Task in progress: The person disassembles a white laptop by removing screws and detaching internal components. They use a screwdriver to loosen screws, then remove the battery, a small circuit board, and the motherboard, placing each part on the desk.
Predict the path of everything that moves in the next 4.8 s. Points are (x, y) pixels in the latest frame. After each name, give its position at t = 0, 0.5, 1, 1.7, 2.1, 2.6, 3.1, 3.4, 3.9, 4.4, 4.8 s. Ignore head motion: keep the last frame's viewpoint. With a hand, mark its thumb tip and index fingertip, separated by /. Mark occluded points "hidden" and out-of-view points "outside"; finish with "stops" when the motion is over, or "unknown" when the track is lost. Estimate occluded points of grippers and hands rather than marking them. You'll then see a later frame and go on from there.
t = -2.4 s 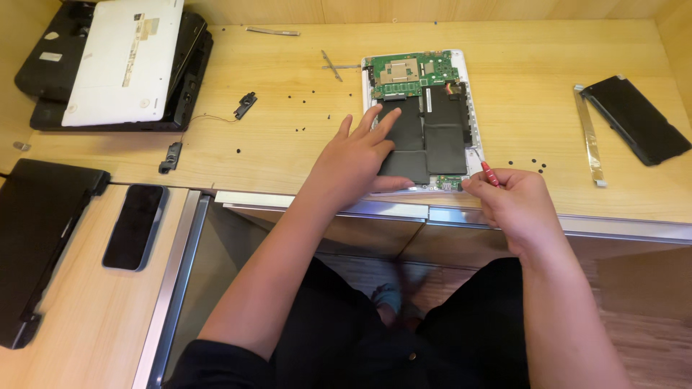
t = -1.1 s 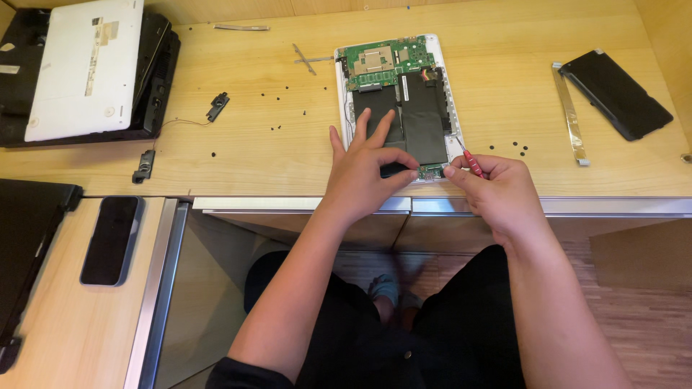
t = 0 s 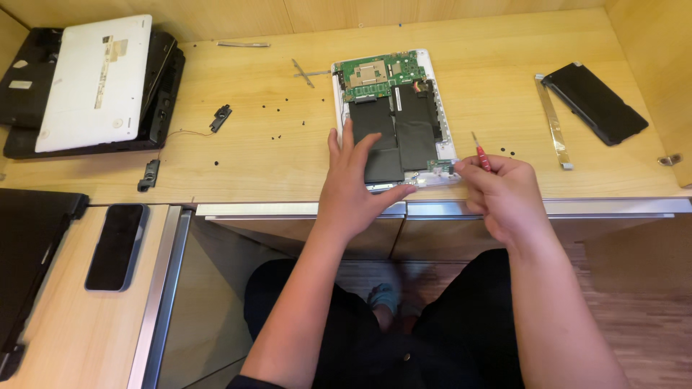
white laptop chassis with motherboard: (394, 119) (397, 119) (384, 127) (375, 132) (383, 127) stops
red screwdriver: (482, 158) (534, 136) (446, 158) (517, 126) (531, 140) (506, 153) (513, 181) (501, 198) (563, 218) (619, 169) (677, 163)
small green circuit board with port: (441, 166) (494, 142) (486, 140) (498, 124) (505, 123) (498, 110) stops
black L-shaped laptop battery: (416, 135) (416, 135) (402, 145) (395, 151) (403, 148) stops
bunch of small black round pieces: (508, 152) (508, 152) (508, 152) (508, 152) (508, 152) (508, 152) hidden hidden hidden hidden (653, 145)
left hand: (414, 192)/(379, 137) (398, 191)/(353, 150) (392, 209)/(339, 146) (421, 181)/(377, 140) (417, 187)/(380, 137) stops
right hand: (456, 166)/(456, 168) (521, 139)/(525, 158) (442, 168)/(448, 183) (496, 130)/(501, 127) (520, 140)/(514, 139) (525, 158)/(501, 146) (522, 181)/(507, 153) (506, 203)/(498, 170) (588, 232)/(574, 182) (652, 193)/(631, 144) (675, 189)/(651, 181)

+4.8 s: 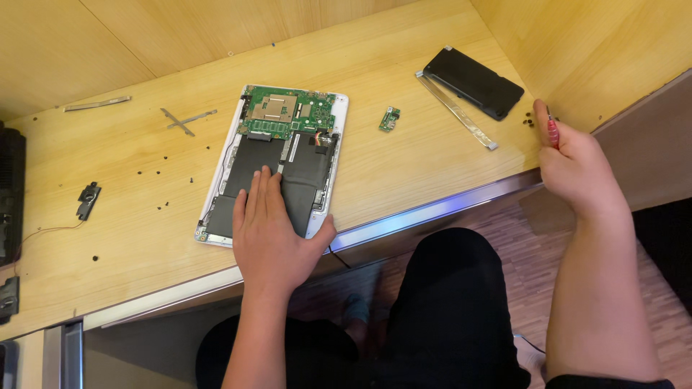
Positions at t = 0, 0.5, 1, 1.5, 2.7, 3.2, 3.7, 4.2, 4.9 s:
white laptop chassis with motherboard: (275, 164) (275, 164) (287, 180) (281, 188) (281, 183) (281, 182) (283, 185) stops
red screwdriver: (552, 132) (556, 127) (388, 150) (394, 162) (397, 156) (399, 154) (400, 151) (400, 149) (371, 192)
black L-shaped laptop battery: (303, 183) (303, 183) (289, 213) (284, 224) (287, 214) (287, 214) (285, 214) (283, 208) (276, 218)
left hand: (327, 219)/(275, 175) (327, 221)/(275, 175) (289, 276)/(275, 198) (327, 229)/(316, 197) (323, 238)/(288, 183) (311, 245)/(282, 195) (307, 241)/(281, 195) (307, 238)/(276, 189) (299, 250)/(272, 200)
right hand: (558, 157)/(537, 153) (537, 131)/(527, 99) (390, 153)/(366, 132) (395, 161)/(365, 151) (397, 159)/(368, 151) (399, 159)/(370, 152) (401, 156)/(371, 149) (401, 155)/(372, 150) (382, 180)/(343, 183)

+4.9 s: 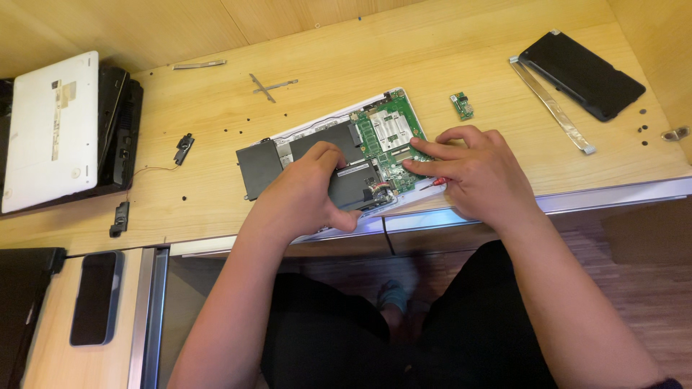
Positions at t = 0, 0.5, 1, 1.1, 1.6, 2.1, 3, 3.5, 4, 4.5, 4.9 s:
white laptop chassis with motherboard: (353, 163) (352, 163) (350, 163) (350, 165) (349, 162) (349, 162) (350, 164) (353, 165) (348, 159) (380, 161) (382, 162)
red screwdriver: (439, 182) (439, 183) (440, 183) (439, 184) (441, 183) (441, 182) (440, 181) (437, 183) (441, 170) (474, 158) (509, 147)
black L-shaped laptop battery: (341, 191) (343, 192) (335, 197) (335, 199) (336, 196) (337, 195) (389, 58) (379, 69) stops
left hand: (357, 226)/(339, 174) (354, 223)/(339, 172) (380, 198)/(379, 186) (381, 194)/(377, 189) (378, 188)/(373, 188) (357, 236)/(326, 173) (405, 94)/(388, 37) (353, 66)/(338, 37) (247, 184)/(242, 168) (271, 183)/(256, 156) (270, 151)/(279, 143)
right hand: (453, 170)/(411, 168) (451, 173)/(410, 171) (449, 173)/(409, 170) (448, 174)/(409, 171) (450, 174)/(411, 171) (448, 172)/(411, 169) (451, 171)/(413, 168) (450, 175)/(411, 169) (454, 164)/(415, 159) (495, 151)/(464, 143) (512, 151)/(480, 125)

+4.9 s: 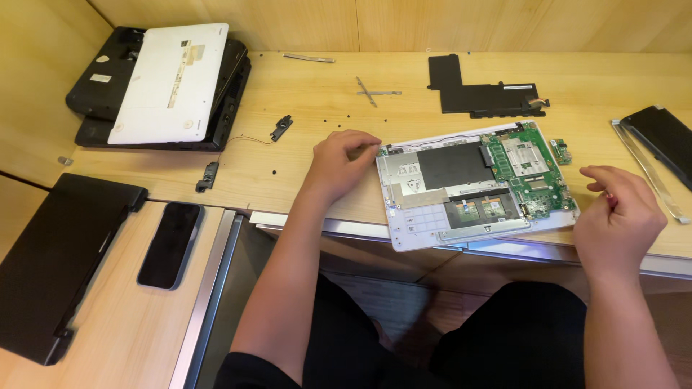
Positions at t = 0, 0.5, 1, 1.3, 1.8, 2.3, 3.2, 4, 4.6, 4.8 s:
red screwdriver: (611, 198) (605, 196) (605, 197) (605, 197) (603, 196) (602, 195) (480, 178) (607, 266) (644, 241) (679, 201)
tiny green circuit board: hidden hidden hidden hidden hidden (385, 155) (374, 144) (371, 148) (611, 222) (641, 171)
left hand: (374, 148)/(381, 144) (376, 149)/(376, 154) (375, 148)/(379, 154) (373, 152)/(370, 157) (354, 148)/(361, 158) (376, 158)/(379, 160) (370, 148)/(364, 131) (371, 160)/(371, 153) (434, 239)/(435, 222) (375, 190)/(371, 176)
right hand: (611, 202)/(584, 171) (607, 204)/(578, 174) (607, 204)/(578, 176) (607, 203)/(577, 178) (606, 204)/(576, 180) (606, 200)/(576, 180) (474, 166)/(465, 161) (598, 252)/(593, 244) (602, 229)/(599, 237) (660, 193)/(671, 236)

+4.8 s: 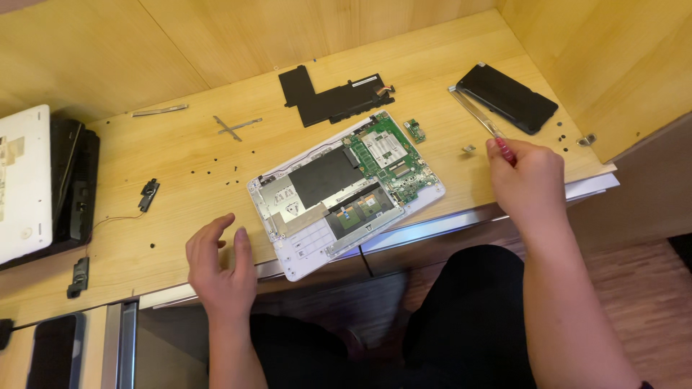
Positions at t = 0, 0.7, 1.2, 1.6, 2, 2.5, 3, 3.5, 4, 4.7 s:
white laptop chassis with motherboard: (346, 192) (331, 196) stops
red screwdriver: (505, 150) (465, 203) (467, 197) stops
left hand: (243, 233)/(234, 221) (300, 271)/(260, 211) (346, 210)/(336, 188) (345, 197)/(346, 191) (327, 193)/(337, 198) (333, 187)/(343, 188) (348, 204)/(346, 199) (341, 204)/(340, 208) (309, 198)/(311, 192) (280, 237)/(260, 208)
right hand: (491, 147)/(509, 183) (434, 201)/(430, 186) (434, 203)/(450, 158) (432, 198)/(447, 159) (431, 198)/(445, 161) (430, 197)/(444, 162) (430, 196)/(444, 164) (433, 195)/(445, 165) (432, 193)/(444, 165) (436, 188)/(446, 168)

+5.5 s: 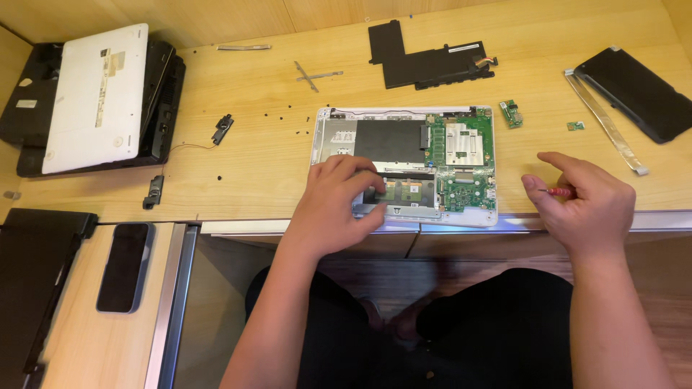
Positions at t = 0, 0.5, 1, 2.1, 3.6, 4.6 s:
red screwdriver: (562, 192) (558, 196) (559, 189) (556, 191) (545, 171) (524, 180)
left hand: (382, 207)/(379, 194) (409, 243)/(378, 195) (377, 177)/(377, 171) (453, 211)/(456, 183) (426, 220)/(405, 163) (426, 222)/(402, 166)
right hand: (528, 174)/(543, 159) (524, 176)/(540, 160) (528, 172)/(541, 158) (526, 173)/(540, 159) (544, 161)/(549, 166) (518, 172)/(526, 182)

